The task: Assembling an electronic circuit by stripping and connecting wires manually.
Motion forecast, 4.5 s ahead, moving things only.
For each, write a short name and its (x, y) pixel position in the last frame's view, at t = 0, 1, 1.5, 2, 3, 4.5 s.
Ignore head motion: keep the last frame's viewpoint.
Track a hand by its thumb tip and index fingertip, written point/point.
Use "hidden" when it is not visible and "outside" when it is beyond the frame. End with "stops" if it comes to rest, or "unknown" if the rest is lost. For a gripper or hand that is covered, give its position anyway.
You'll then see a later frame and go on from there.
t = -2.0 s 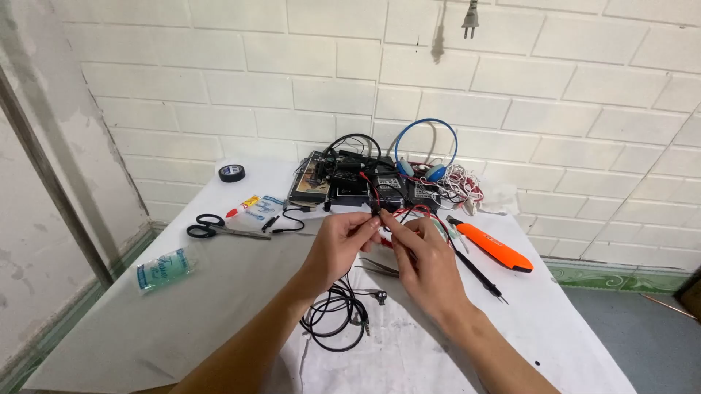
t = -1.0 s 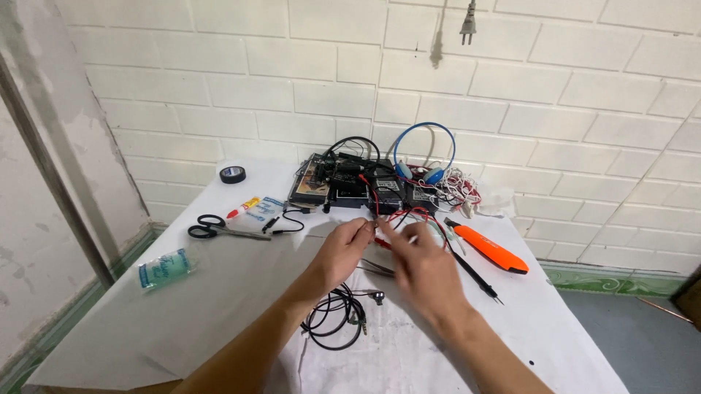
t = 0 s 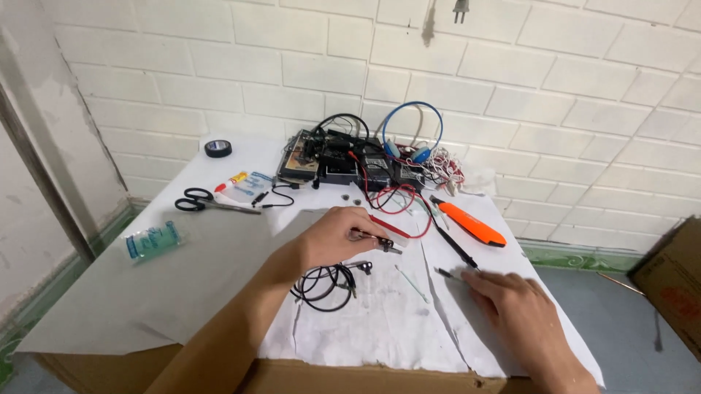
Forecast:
black wired earphones: (326, 285) (327, 286) (323, 280) (326, 273) (329, 268) (355, 280)
light blue handled craft knife: (453, 277) (463, 321) stops
left hand: (378, 243)/(391, 240) (380, 246)/(388, 229) (340, 234)/(361, 230) (311, 273)/(308, 260) (337, 266)/(335, 247) (230, 250)/(241, 253)
right hand: (474, 292)/(462, 274) (405, 272)/(396, 260) (390, 286)/(391, 263) (374, 249)/(367, 247) (415, 261)/(392, 265) (497, 284)/(470, 293)

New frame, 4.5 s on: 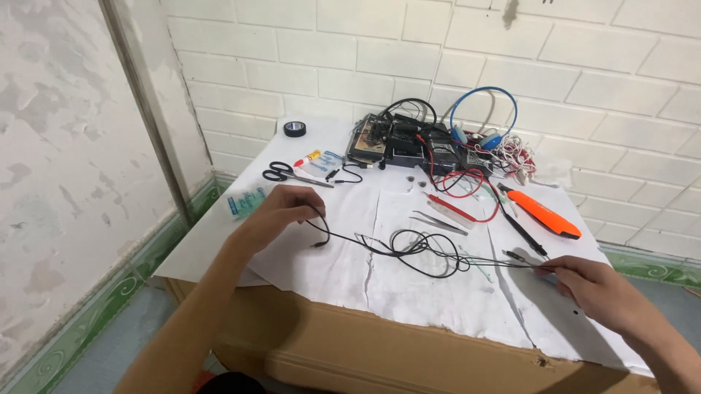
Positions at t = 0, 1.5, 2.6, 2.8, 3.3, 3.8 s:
black wired earphones: (422, 252) (419, 250) (406, 226) (408, 224) (406, 224) (412, 222)
light blue handled craft knife: (532, 266) (564, 204) (396, 161) (402, 154) (407, 163) (421, 155)
left hand: (314, 213)/(323, 216) (387, 235)/(387, 238) (402, 204)/(409, 200) (403, 204)/(413, 195) (401, 203)/(415, 192) (403, 201)/(417, 188)
right hand: (567, 272)/(536, 279) (556, 256)/(561, 235) (425, 214)/(411, 190) (429, 210)/(415, 185) (428, 219)/(409, 201) (436, 212)/(419, 188)

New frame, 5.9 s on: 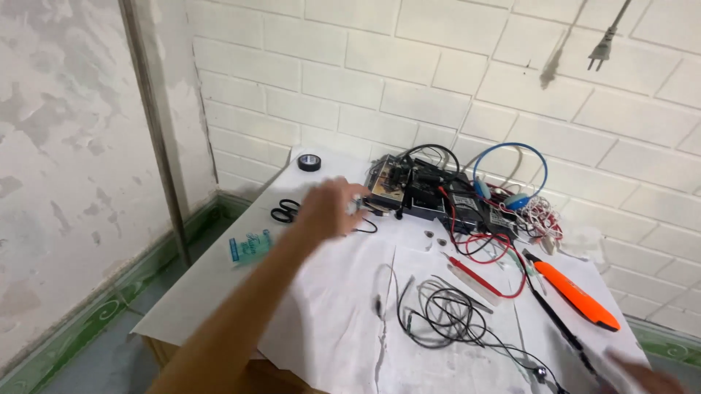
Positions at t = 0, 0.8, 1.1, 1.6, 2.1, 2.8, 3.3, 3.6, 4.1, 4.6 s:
small black plastic casing piece: hidden (341, 219) (339, 217) (340, 216) (350, 215) (425, 195) (454, 182) (443, 189) (416, 240) (419, 247)
left hand: (369, 215)/(370, 205) (329, 220)/(334, 215) (329, 221)/(332, 214) (325, 204)/(330, 198) (330, 216)/(334, 208) (352, 228)/(353, 225) (350, 229)/(350, 228) (349, 229)/(349, 233) (405, 232)/(417, 234) (416, 246)/(419, 246)
right hand: (612, 364)/(615, 343) (353, 223)/(350, 221) (354, 226)/(352, 226) (350, 215)/(346, 214) (355, 219)/(362, 219) (424, 200)/(417, 195) (451, 195)/(461, 198) (440, 203)/(433, 189) (424, 252)/(427, 230) (424, 259)/(422, 246)

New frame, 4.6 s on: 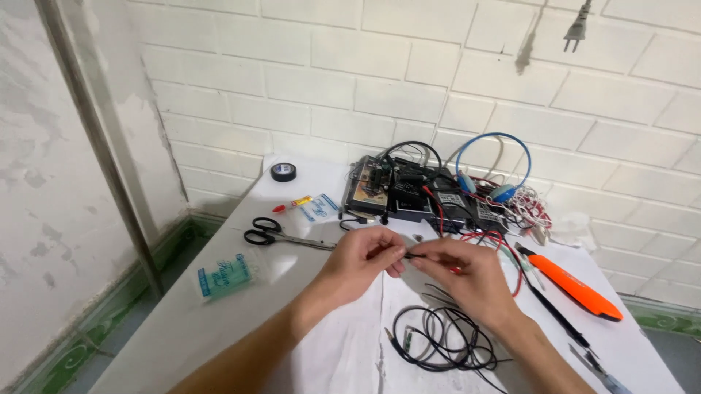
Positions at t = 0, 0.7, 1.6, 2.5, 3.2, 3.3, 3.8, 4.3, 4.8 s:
small silver and black casing piece: (413, 255) (414, 252) (417, 245) (449, 240) (453, 234) (439, 242) (437, 243) (431, 246) (426, 249)
left hand: (406, 253)/(409, 252) (397, 252)/(398, 233) (404, 244)/(407, 221) (401, 246)/(399, 228) (406, 248)/(404, 226) (405, 248)/(404, 227) (408, 252)/(409, 228) (405, 244)/(403, 227) (409, 246)/(407, 232)
right hand: (416, 266)/(413, 252) (428, 251)/(417, 248) (429, 244)/(418, 244) (459, 228)/(455, 239) (461, 225)/(456, 230) (451, 230)/(448, 238) (451, 232)/(446, 242) (420, 252)/(418, 254) (424, 254)/(424, 268)

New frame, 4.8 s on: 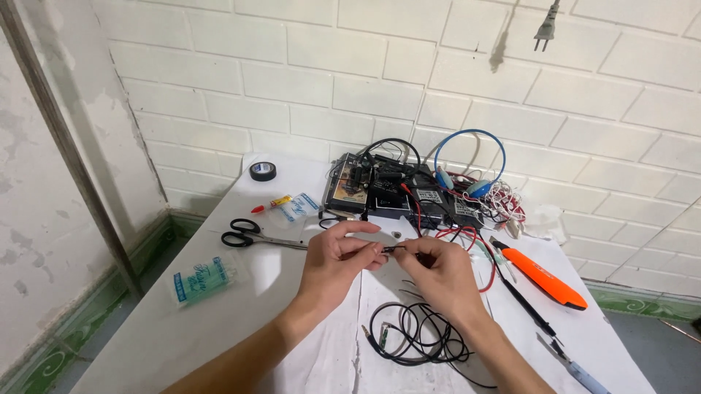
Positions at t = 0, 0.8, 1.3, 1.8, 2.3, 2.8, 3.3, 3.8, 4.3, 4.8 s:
small black plastic casing piece: (390, 250) (388, 242) (384, 240) (386, 241) (385, 242) (383, 245) (381, 244) (382, 278) (310, 205) (378, 228)
small silver and black casing piece: (400, 247) (399, 244) (399, 242) (397, 240) (395, 238) (383, 238) (389, 237) (396, 257) (357, 222) hidden
left hand: (382, 246)/(380, 232) (376, 242)/(374, 227) (371, 236)/(368, 221) (374, 237)/(370, 222) (375, 240)/(370, 222) (370, 237)/(363, 211) (368, 235)/(365, 210) (379, 261)/(373, 243) (300, 197)/(290, 190) (370, 223)/(362, 207)
right hand: (397, 253)/(398, 267) (415, 244)/(398, 232) (409, 242)/(406, 232) (399, 249)/(399, 239) (406, 244)/(398, 235) (395, 261)/(390, 248) (398, 254)/(396, 239) (411, 247)/(410, 242) (367, 224)/(373, 230) (389, 245)/(385, 218)

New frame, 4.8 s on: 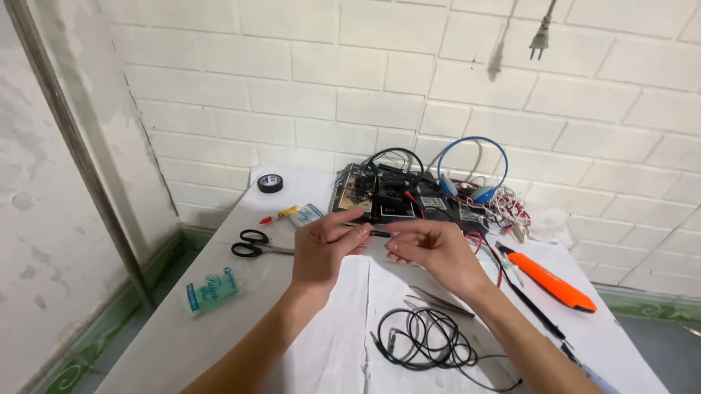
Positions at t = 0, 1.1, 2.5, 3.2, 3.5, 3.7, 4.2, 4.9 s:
black wired earphones: (425, 339) (425, 339) (427, 323) stops
small black plastic casing piece: (379, 233) (462, 237) (423, 266) (415, 287) (417, 289) (420, 293) (422, 270) (413, 297)
left hand: (371, 228)/(363, 214) (388, 324)/(388, 322) (398, 297)/(411, 270) (401, 302)/(418, 267) (400, 300)/(416, 265) (399, 299)/(415, 266) (399, 304)/(417, 266) (396, 292)/(411, 255)
right hand: (391, 250)/(386, 224) (467, 249)/(456, 233) (434, 280)/(420, 259) (423, 293)/(413, 287) (424, 294)/(414, 286) (425, 295)/(416, 288) (424, 283)/(422, 284) (423, 295)/(405, 289)

